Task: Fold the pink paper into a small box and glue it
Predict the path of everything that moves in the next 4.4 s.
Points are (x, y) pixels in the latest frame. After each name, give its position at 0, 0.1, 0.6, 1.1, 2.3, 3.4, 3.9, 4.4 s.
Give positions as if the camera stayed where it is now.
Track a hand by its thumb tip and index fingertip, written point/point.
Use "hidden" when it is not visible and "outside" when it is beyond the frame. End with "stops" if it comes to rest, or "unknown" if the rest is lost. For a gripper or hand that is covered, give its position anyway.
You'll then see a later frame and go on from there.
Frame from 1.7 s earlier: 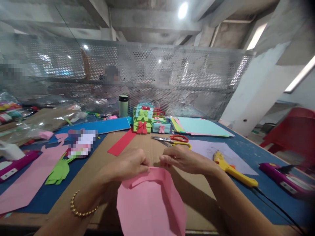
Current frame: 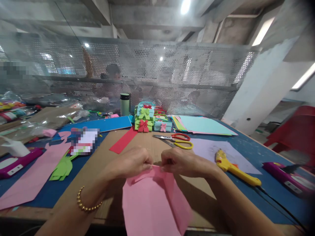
pink folded paper: (155, 202) (155, 199) (154, 204) (153, 206) (163, 202) (159, 206) (156, 208) (158, 204)
left hand: (149, 168)/(141, 171) (149, 167)/(141, 171) (156, 172)/(145, 174) (159, 172)/(149, 178) (142, 175)/(140, 181) (155, 172)/(145, 174) (154, 174)/(146, 177) (155, 169)/(145, 173)
right hand: (164, 169)/(166, 170) (166, 169)/(166, 170) (168, 170)/(168, 172) (162, 173)/(166, 172) (168, 173)/(172, 175) (165, 173)/(169, 175) (163, 175)/(164, 177) (161, 164)/(170, 172)

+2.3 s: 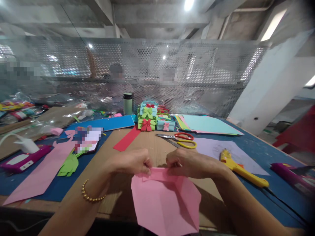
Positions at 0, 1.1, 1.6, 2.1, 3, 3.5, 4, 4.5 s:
pink folded paper: (166, 200) (163, 204) (160, 206) (161, 202) (159, 207) (146, 184) (160, 161) (156, 155)
left hand: (146, 173)/(143, 179) (159, 170)/(148, 172) (157, 172)/(149, 175) (158, 167)/(148, 171) (158, 174)/(148, 174) (154, 150)/(147, 158) (152, 136)/(157, 136) (149, 138)/(155, 134)
right hand: (172, 172)/(176, 174) (169, 172)/(172, 174) (166, 174)/(167, 176) (164, 162)/(173, 171) (169, 171)/(168, 174) (170, 134)/(170, 142) (167, 147)/(156, 135) (161, 160)/(153, 141)

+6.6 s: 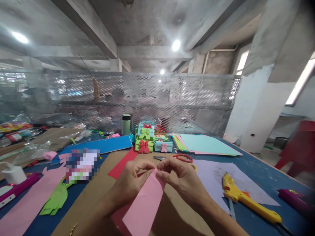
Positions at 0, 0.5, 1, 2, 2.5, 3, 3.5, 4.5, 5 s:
pink folded paper: (144, 205) (140, 205) (139, 203) (136, 201) (134, 201) (133, 204) (134, 206) (142, 218) (164, 222)
left hand: (156, 170)/(159, 175) (155, 171)/(153, 172) (154, 171)/(154, 172) (152, 170)/(155, 174) (149, 167)/(153, 172) (151, 167)/(153, 172) (153, 168)/(154, 173) (157, 179)/(152, 184) (150, 189)/(140, 194)
right hand: (157, 171)/(159, 173) (157, 174)/(160, 178) (157, 173)/(162, 180) (158, 177)/(163, 182) (158, 177)/(163, 182) (158, 172)/(162, 181) (158, 170)/(162, 179) (161, 173)/(166, 179) (159, 175)/(161, 179)

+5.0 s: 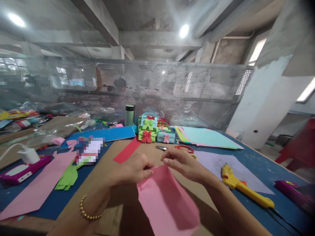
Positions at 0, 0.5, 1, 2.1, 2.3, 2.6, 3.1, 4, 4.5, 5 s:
pink folded paper: (166, 201) (171, 210) (179, 216) (173, 186) (174, 188) (178, 184) (171, 189) (170, 185) (170, 183) (165, 187)
left hand: (154, 174)/(145, 177) (145, 179)/(138, 177) (154, 178)/(145, 182) (163, 164)/(165, 164) (163, 162)/(165, 164) (163, 157)/(166, 162) (164, 165)/(166, 164) (162, 160)/(164, 162) (160, 154)/(161, 158) (163, 160)/(164, 162)
right hand: (163, 161)/(165, 165) (164, 170)/(167, 175) (159, 180)/(161, 185) (165, 159)/(167, 164) (166, 158)/(169, 165) (171, 156)/(170, 161) (169, 160)/(164, 163) (172, 158)/(166, 159) (173, 157)/(169, 160) (169, 158)/(166, 163)

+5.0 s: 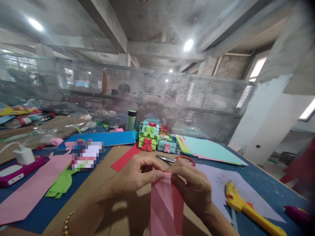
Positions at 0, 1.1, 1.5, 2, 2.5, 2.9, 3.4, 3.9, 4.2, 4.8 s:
pink folded paper: (166, 206) (165, 204) (166, 204) (166, 203) (166, 206) (169, 205) (170, 205) (173, 207) (177, 202) (181, 198)
left hand: (165, 174)/(166, 176) (166, 171)/(160, 178) (166, 171)/(160, 176) (162, 163)/(159, 170) (160, 165)/(158, 175) (161, 164)/(157, 174) (160, 163)/(153, 173) (159, 164)/(150, 172) (160, 162)/(157, 171) (158, 166)/(158, 171)
right hand: (171, 172)/(167, 177) (167, 171)/(167, 180) (169, 170)/(167, 180) (167, 169)/(168, 179) (165, 172)/(166, 183) (168, 169)/(172, 181) (169, 167)/(173, 179) (170, 166)/(173, 178) (173, 164)/(173, 174) (175, 164)/(170, 169)

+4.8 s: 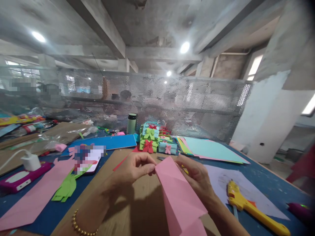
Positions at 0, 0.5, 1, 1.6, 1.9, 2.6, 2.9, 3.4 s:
pink folded paper: (180, 197) (178, 199) (182, 199) (180, 200) (181, 202) (180, 204) (177, 204) (176, 205)
left hand: (157, 167)/(157, 171) (154, 169)/(155, 173) (155, 172)/(156, 173) (158, 168)/(155, 174) (159, 168)/(153, 175) (161, 171)/(153, 178) (160, 171)/(156, 175) (161, 166)/(155, 173)
right hand: (173, 164)/(170, 169) (173, 166)/(172, 173) (173, 166)/(170, 170) (172, 166)/(173, 174) (172, 166)/(175, 175) (171, 166)/(178, 179) (169, 167)/(173, 179) (167, 168)/(171, 180)

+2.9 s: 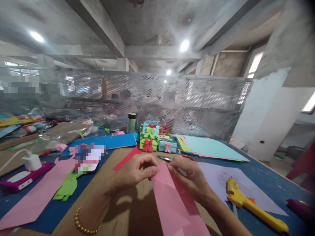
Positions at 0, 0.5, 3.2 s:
pink folded paper: (176, 201) (176, 202) (155, 189)
left hand: (160, 169)/(156, 173) (161, 164)/(155, 171) (144, 171)/(148, 167)
right hand: (169, 165)/(173, 177) (167, 166)/(171, 178) (173, 176)/(174, 182)

